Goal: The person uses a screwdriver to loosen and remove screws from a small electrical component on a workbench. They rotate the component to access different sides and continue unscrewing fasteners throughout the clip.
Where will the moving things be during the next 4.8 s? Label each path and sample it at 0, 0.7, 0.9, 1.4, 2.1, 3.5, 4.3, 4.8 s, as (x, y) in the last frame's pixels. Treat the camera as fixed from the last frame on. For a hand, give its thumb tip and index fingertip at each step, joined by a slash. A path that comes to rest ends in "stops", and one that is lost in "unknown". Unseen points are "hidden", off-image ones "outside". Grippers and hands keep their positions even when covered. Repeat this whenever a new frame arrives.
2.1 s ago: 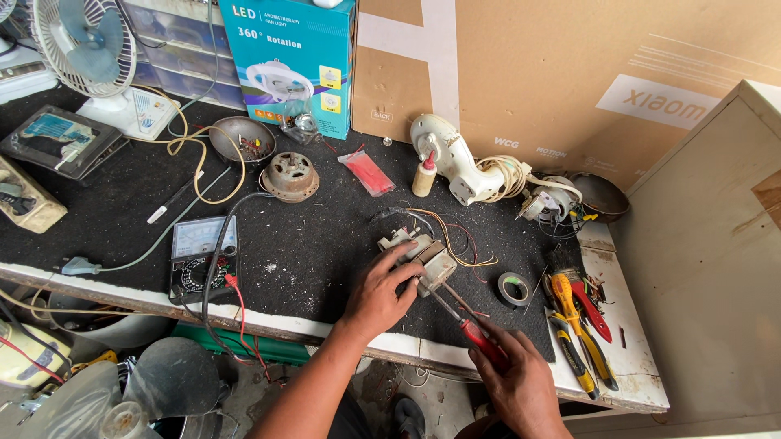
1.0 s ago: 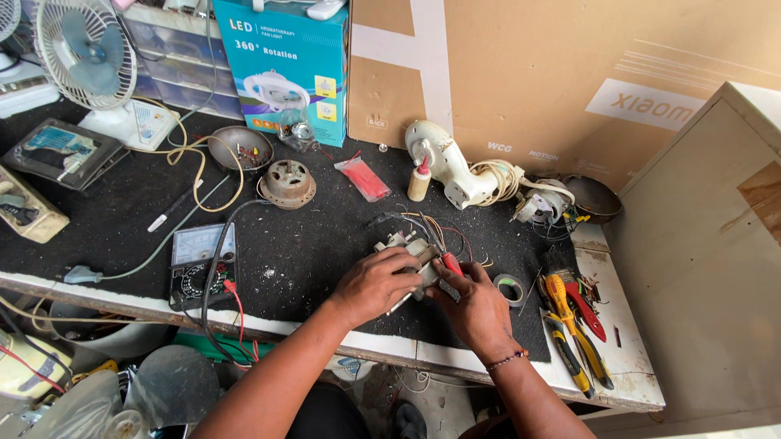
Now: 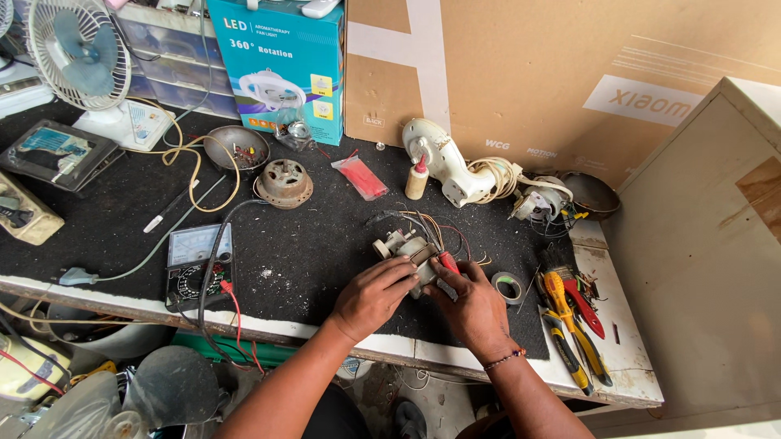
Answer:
red-handled screwdriver: (445, 259) (445, 257) (444, 257) (444, 258) (468, 317) (458, 327) stops
left hand: (411, 283)/(419, 280) (414, 283)/(419, 278) (410, 282)/(418, 275) (413, 282)/(423, 277) (423, 297)/(417, 283) (418, 296)/(409, 287) (418, 296)/(409, 289) (419, 296)/(407, 295)
right hand: (428, 290)/(430, 262) (427, 290)/(431, 264) (427, 290)/(430, 263) (427, 290)/(430, 264) (471, 342)/(471, 314) (462, 347)/(462, 326) (465, 346)/(464, 325) (469, 342)/(469, 322)

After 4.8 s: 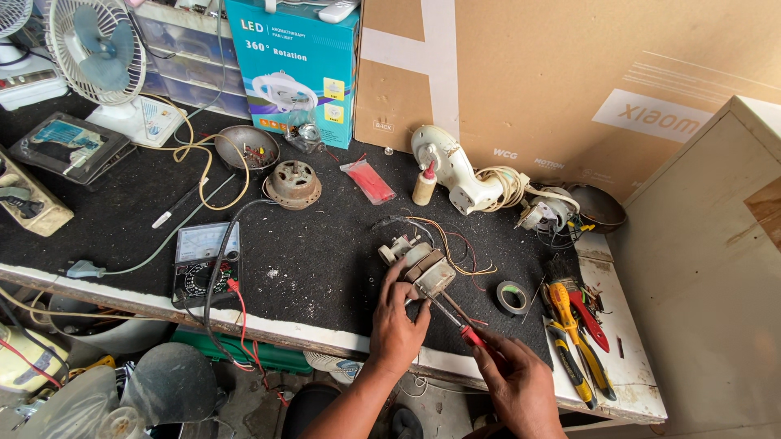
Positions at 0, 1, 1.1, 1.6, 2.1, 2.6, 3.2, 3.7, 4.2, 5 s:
left hand: (426, 302)/(413, 300) (427, 300)/(426, 285) (427, 299)/(425, 284) (427, 301)/(424, 281) (428, 300)/(426, 282) (428, 301)/(427, 285) (427, 301)/(426, 282) (415, 290)/(424, 284) stops
right hand: (474, 350)/(475, 330) (483, 347)/(474, 344) (478, 354)/(481, 333) (481, 351)/(478, 344) (480, 356)/(481, 335) (480, 357)/(482, 336) (477, 354)/(485, 325) (484, 353)/(485, 331) (489, 342)/(487, 337) (492, 343)/(486, 337)

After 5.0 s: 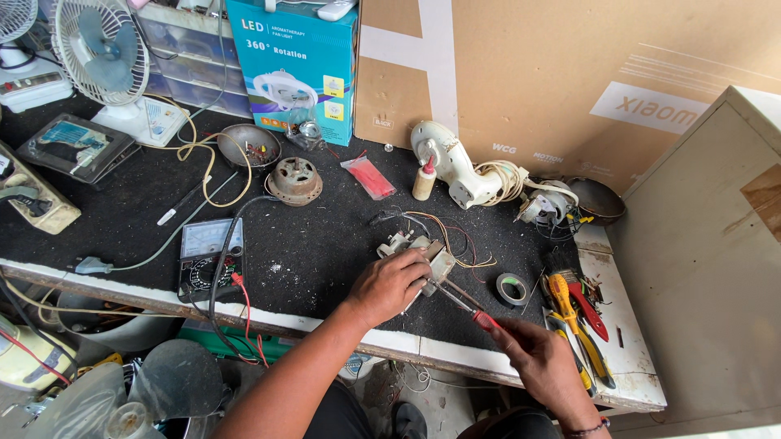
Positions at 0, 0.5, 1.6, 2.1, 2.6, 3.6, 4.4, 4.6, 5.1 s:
right hand: (492, 332)/(485, 327) (498, 335)/(492, 324) (499, 335)/(497, 319) (507, 326)/(496, 334) (499, 334)/(499, 315) (512, 324)/(509, 307) (508, 327)/(500, 320) (502, 336)/(507, 307) (508, 328)/(505, 309)

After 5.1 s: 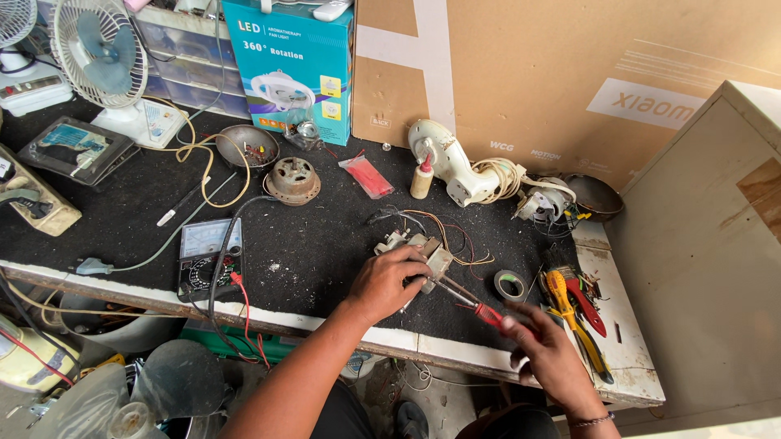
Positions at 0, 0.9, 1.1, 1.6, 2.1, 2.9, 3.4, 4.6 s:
red-handled screwdriver: (482, 311) (479, 314) (484, 310) (510, 299) (452, 247) (452, 249) (452, 249) hidden
left hand: (422, 279)/(431, 276) (423, 280)/(430, 277) (423, 280)/(431, 277) (420, 279)/(428, 274) (423, 279)/(430, 275) (426, 281)/(431, 275) (426, 287)/(432, 278) (419, 284)/(405, 242)
right hand: (505, 324)/(502, 305) (508, 324)/(494, 313) (502, 337)/(503, 308) (528, 324)/(530, 303) (439, 289)/(451, 257) (435, 290)/(446, 262) (437, 290)/(448, 260) (423, 287)/(428, 273)

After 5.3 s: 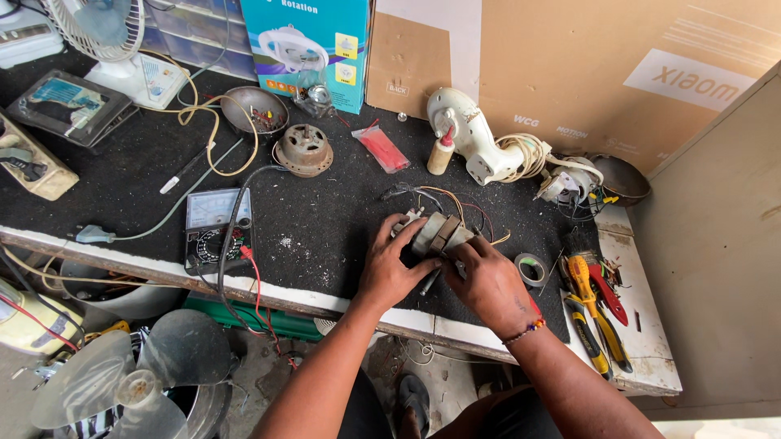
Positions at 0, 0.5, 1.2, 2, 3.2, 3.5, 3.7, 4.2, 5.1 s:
red-handled screwdriver: hidden hidden hidden hidden (508, 276) (512, 279) (512, 272) (525, 292) (503, 292)
left hand: (442, 262)/(426, 220) (443, 264)/(433, 217) (446, 262)/(431, 218) (444, 259)/(429, 214) (473, 267)/(453, 208) (472, 265)/(449, 214) (461, 262)/(449, 215) (459, 271)/(459, 220) (461, 270)/(463, 223)
right hand: (443, 266)/(453, 258) (448, 263)/(459, 260) (453, 266)/(463, 262) (453, 263)/(455, 251) (503, 288)/(517, 267) (507, 292)/(521, 268) (517, 291)/(519, 270) (530, 321)/(528, 300) (509, 315)/(507, 296)

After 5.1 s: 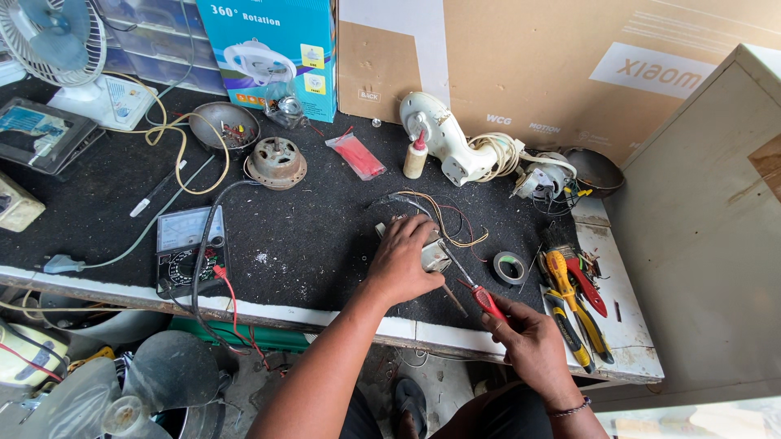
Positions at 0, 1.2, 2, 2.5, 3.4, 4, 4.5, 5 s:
red-handled screwdriver: (480, 294) (483, 284) (489, 277) (489, 279) (489, 275) (489, 271) (490, 276) (507, 272)
left hand: (437, 275)/(436, 228) (441, 275)/(434, 226) (425, 225)/(432, 223) stops
right hand: (486, 317)/(484, 297) (496, 296)/(483, 289) (509, 295)/(504, 287) (519, 288)/(508, 299) (513, 292)/(504, 292) (511, 289)/(514, 269) (513, 293)/(506, 290) (534, 294)/(522, 289)

